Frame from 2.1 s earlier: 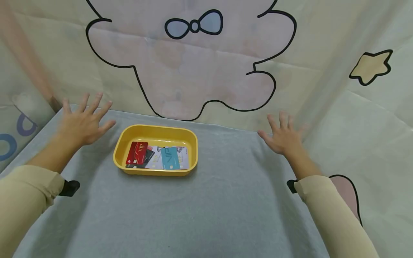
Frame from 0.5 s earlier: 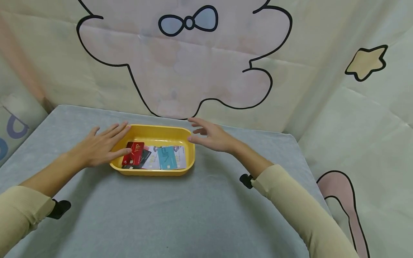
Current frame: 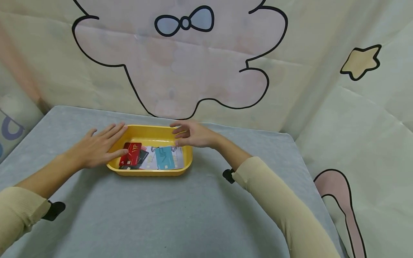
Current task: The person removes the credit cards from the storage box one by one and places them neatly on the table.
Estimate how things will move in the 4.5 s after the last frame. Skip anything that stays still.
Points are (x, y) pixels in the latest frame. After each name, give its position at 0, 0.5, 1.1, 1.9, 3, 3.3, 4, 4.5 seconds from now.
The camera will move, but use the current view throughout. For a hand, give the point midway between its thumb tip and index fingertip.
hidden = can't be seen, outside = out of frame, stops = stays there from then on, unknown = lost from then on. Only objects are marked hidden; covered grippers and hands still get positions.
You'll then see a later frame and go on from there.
right hand: (173, 135) (171, 142) (169, 144) (167, 146) (167, 149) (166, 149) (165, 148) (164, 151)

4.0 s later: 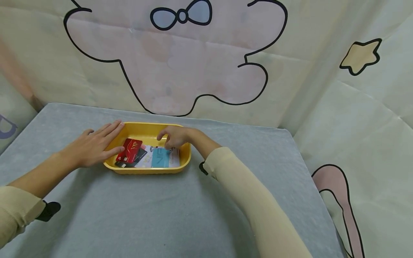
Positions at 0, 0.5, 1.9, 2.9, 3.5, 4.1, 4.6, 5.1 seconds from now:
light blue VIP card: (161, 158) (160, 157) (170, 148) (202, 118) (206, 127) (206, 130) (207, 132) (208, 133)
right hand: (163, 146) (162, 149) (171, 137) (212, 113) (215, 122) (215, 127) (217, 131) (219, 131)

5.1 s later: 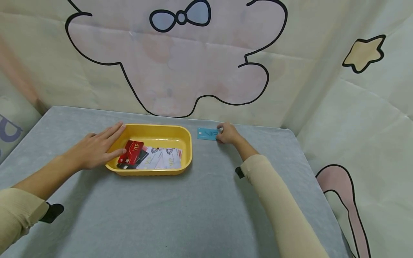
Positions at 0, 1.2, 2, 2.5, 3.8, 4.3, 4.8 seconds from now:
right hand: (220, 132) (178, 125) (167, 146) (166, 148) (170, 150) (172, 148) (174, 146)

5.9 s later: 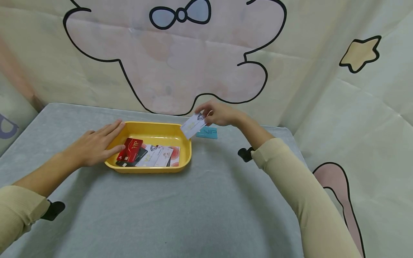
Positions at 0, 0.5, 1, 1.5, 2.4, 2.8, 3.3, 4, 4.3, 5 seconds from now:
white printed card: (193, 125) (219, 117) (225, 123) (228, 128) (229, 133) stops
right hand: (202, 117) (229, 113) (236, 119) (237, 125) (241, 132) (240, 133) (239, 131) (206, 115) (187, 124) (169, 139)

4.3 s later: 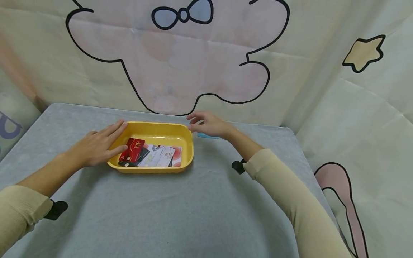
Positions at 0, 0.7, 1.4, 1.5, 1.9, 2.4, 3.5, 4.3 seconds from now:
right hand: (189, 124) (171, 139) (161, 139) (159, 139) (149, 139) (140, 139) (132, 144) (138, 145)

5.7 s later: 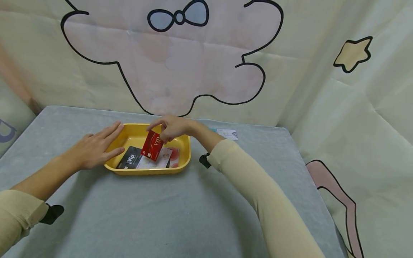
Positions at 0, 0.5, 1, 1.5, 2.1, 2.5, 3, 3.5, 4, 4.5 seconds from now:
red VIP card: (153, 145) (170, 131) (194, 119) (208, 126) (207, 136) (206, 140) (207, 144) stops
right hand: (156, 136) (174, 122) (202, 113) (217, 119) (215, 131) (215, 137) (217, 142) (216, 144) (217, 142) (212, 131)

